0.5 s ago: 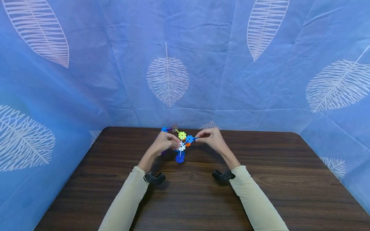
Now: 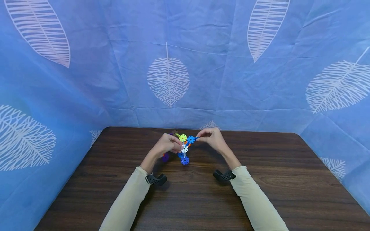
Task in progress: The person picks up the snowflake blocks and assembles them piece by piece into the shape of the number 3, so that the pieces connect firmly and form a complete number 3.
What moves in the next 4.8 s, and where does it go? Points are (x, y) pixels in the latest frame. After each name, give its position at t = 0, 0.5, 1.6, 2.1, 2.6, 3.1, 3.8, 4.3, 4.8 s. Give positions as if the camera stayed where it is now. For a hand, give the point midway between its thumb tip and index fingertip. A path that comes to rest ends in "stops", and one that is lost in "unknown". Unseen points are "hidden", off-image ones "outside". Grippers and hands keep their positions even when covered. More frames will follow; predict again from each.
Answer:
multicolored snowflake block chain: (183, 138) (182, 139) (174, 150) (174, 150) (173, 150) (172, 149) (171, 149) (168, 147) (166, 148)
dark blue snowflake block: (197, 138) (196, 139) (188, 145) (188, 145) (187, 144) (187, 143) (186, 143) (182, 141) (180, 140)
left hand: (188, 147) (187, 148) (188, 145) (187, 146) (186, 145) (186, 143) (186, 143) (183, 142) (181, 141)
right hand: (201, 138) (200, 138) (193, 144) (192, 144) (191, 144) (191, 143) (191, 142) (191, 146) (185, 154)

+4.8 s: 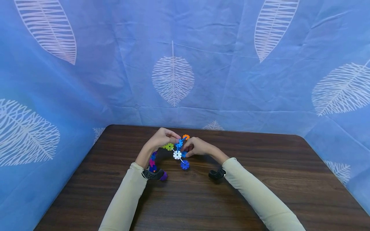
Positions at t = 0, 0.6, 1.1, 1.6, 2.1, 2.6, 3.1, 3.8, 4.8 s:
light blue snowflake block: (184, 154) (186, 154) (187, 155) (191, 153) (193, 139) stops
right hand: (188, 154) (190, 155) (190, 155) (195, 152) (197, 137) stops

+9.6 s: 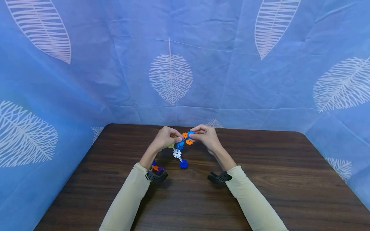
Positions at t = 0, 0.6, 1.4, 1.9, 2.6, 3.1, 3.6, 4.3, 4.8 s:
light blue snowflake block: (190, 134) (190, 135) (189, 136) (189, 137) (189, 139) (188, 138) (184, 137) (184, 136) (182, 133)
right hand: (194, 133) (194, 132) (193, 132) (193, 133) (192, 133) (190, 132) (195, 133) (193, 142) (195, 138)

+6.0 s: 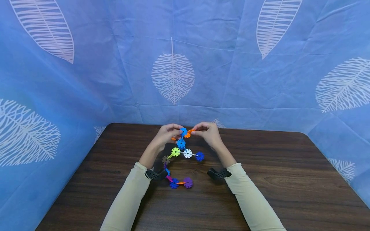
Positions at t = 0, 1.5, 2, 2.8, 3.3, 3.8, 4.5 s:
multicolored snowflake block chain: (176, 152) (175, 156) (170, 155) stops
dark blue snowflake block: (182, 138) (184, 142) (178, 141) (173, 140) (173, 140) (174, 141) (176, 141)
light blue snowflake block: (184, 132) (186, 137) (180, 136) (175, 135) (175, 136) (176, 137) (179, 136)
orange snowflake block: (190, 131) (190, 134) (185, 133) (179, 130) (180, 130) (182, 132) (185, 132)
light blue snowflake block: hidden hidden (182, 147) (182, 147) (186, 148) (190, 140) (192, 131)
left hand: (187, 130) (190, 135) (185, 133) (180, 131) (181, 131) (183, 131) (186, 132)
right hand: (196, 131) (194, 133) (193, 134) (185, 147) (190, 149) (194, 138) (197, 129)

